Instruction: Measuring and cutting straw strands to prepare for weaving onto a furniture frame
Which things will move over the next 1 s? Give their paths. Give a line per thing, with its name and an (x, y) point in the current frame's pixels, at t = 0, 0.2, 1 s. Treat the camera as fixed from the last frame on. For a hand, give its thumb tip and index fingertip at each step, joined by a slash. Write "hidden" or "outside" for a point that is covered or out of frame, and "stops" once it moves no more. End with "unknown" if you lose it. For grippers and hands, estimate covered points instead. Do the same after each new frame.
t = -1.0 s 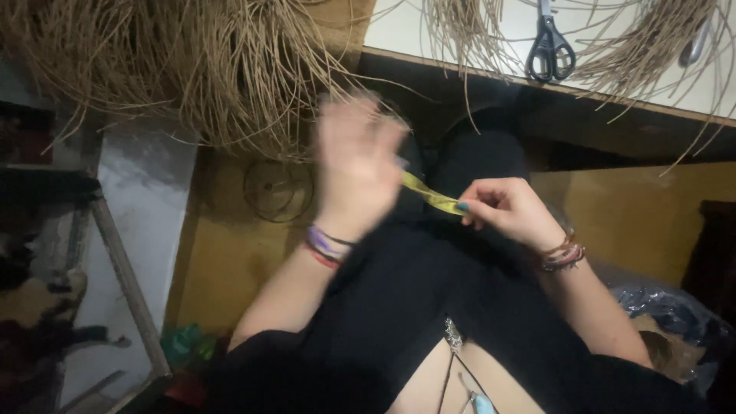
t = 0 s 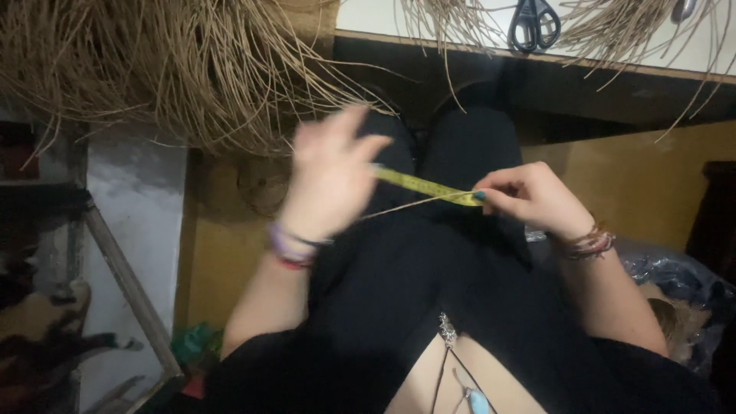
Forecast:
yellow measuring tape: (416, 185) (373, 181) (433, 200)
single straw strand: (379, 213) (351, 209) (395, 186)
left hand: (369, 170)/(377, 144) (450, 198)/(449, 196) (354, 186)/(358, 188)
right hand: (488, 197)/(476, 198) (476, 203)/(466, 203) (532, 211)/(522, 209)

